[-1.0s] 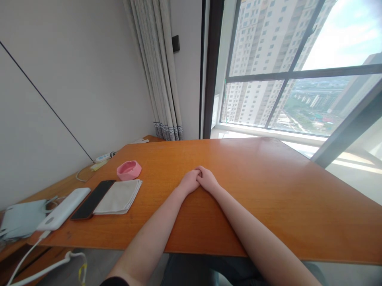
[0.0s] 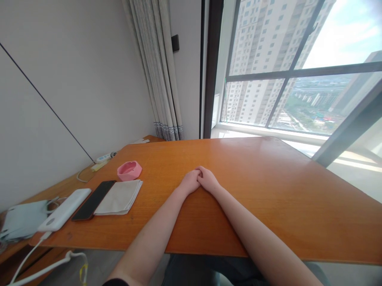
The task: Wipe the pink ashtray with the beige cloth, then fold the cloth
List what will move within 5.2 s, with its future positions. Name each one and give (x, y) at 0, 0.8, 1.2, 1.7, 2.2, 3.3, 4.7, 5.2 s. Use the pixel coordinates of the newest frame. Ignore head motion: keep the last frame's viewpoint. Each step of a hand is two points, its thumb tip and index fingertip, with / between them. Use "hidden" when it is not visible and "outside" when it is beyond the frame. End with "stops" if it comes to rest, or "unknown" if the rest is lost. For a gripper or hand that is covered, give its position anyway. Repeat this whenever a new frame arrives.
pink ashtray: (130, 170) (131, 169) (173, 161) (197, 167) (196, 168) (196, 168) (195, 160) (190, 161)
beige cloth: (119, 197) (119, 197) (119, 197) (119, 197) (119, 197) (139, 194) (200, 164) (193, 166)
left hand: (199, 180)/(203, 180) (140, 173)/(134, 172) (179, 169)/(173, 170) (204, 179)/(199, 176) (165, 164)/(164, 162) (138, 188)/(136, 188) (191, 164)/(188, 160) (181, 162)/(182, 160)
right hand: (199, 176)/(194, 171) (196, 176)/(193, 175) (204, 163)/(202, 161) (205, 165)/(202, 163) (205, 166)/(203, 164) (205, 164)/(205, 160) (191, 171)/(191, 169) (188, 175)/(186, 171)

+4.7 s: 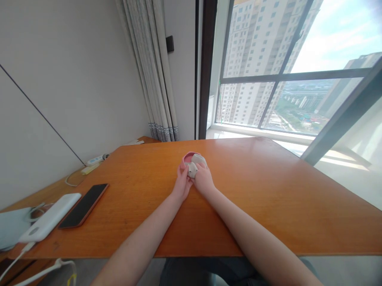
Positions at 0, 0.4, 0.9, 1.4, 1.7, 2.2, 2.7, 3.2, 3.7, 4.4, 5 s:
pink ashtray: (191, 161) (186, 162) (183, 163) (180, 168) (186, 162) (185, 165) (185, 163) (188, 160) (184, 166) (182, 165) (181, 163)
beige cloth: (196, 165) (189, 168) (191, 171) (184, 174) (191, 168) (190, 173) (190, 171) (194, 167) (187, 175) stops
left hand: (187, 165)/(183, 161) (177, 163)/(177, 162) (183, 166)/(175, 159) (178, 168)/(180, 161) (183, 166)/(175, 158) (182, 168)/(181, 155) (182, 166)/(175, 157) (188, 168)/(174, 155) (179, 168)/(177, 156) (181, 168)/(179, 161) (182, 165)/(177, 160)
right hand: (187, 172)/(187, 170) (183, 177)/(182, 173) (184, 177)/(182, 175) (182, 178)/(180, 178) (187, 174)/(185, 175) (184, 177)/(183, 176) (184, 177)/(183, 174) (187, 173)/(186, 172) (183, 177)/(181, 177) (183, 176)/(182, 177) (185, 176)/(181, 174)

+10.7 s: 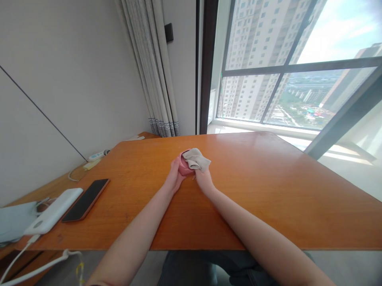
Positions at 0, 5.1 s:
left hand: (179, 157)/(186, 155) (181, 160)/(178, 157)

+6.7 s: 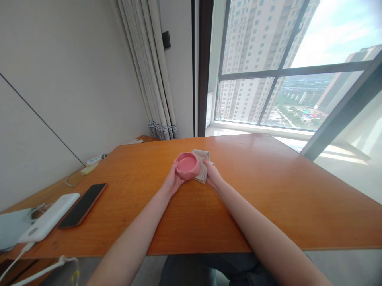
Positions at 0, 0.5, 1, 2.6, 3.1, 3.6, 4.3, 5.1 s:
beige cloth: (202, 164) (205, 166) hidden (201, 170) (203, 170) (204, 169) (197, 171) (204, 169)

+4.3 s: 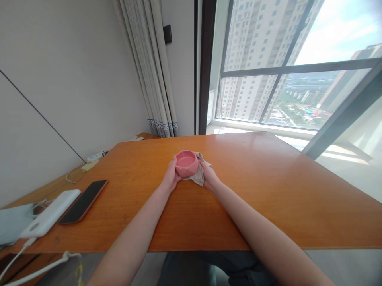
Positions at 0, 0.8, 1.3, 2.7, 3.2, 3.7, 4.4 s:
pink ashtray: (186, 163) (191, 165) (189, 162) (206, 157) (250, 154) stops
beige cloth: (199, 169) (205, 167) (199, 170) (194, 182) (194, 182) (194, 182) (184, 173)
left hand: (178, 157)/(183, 156) (178, 158)/(188, 160) (182, 160)/(182, 159) (188, 163)/(191, 160) (200, 190)/(201, 185) (197, 180)/(195, 180) (169, 160)/(168, 158)
right hand: (197, 160)/(195, 159) (201, 158)/(198, 157) (199, 160)/(196, 158) (207, 156)/(204, 154) (257, 154)/(258, 154) (257, 156)/(258, 158) (191, 183)/(192, 175)

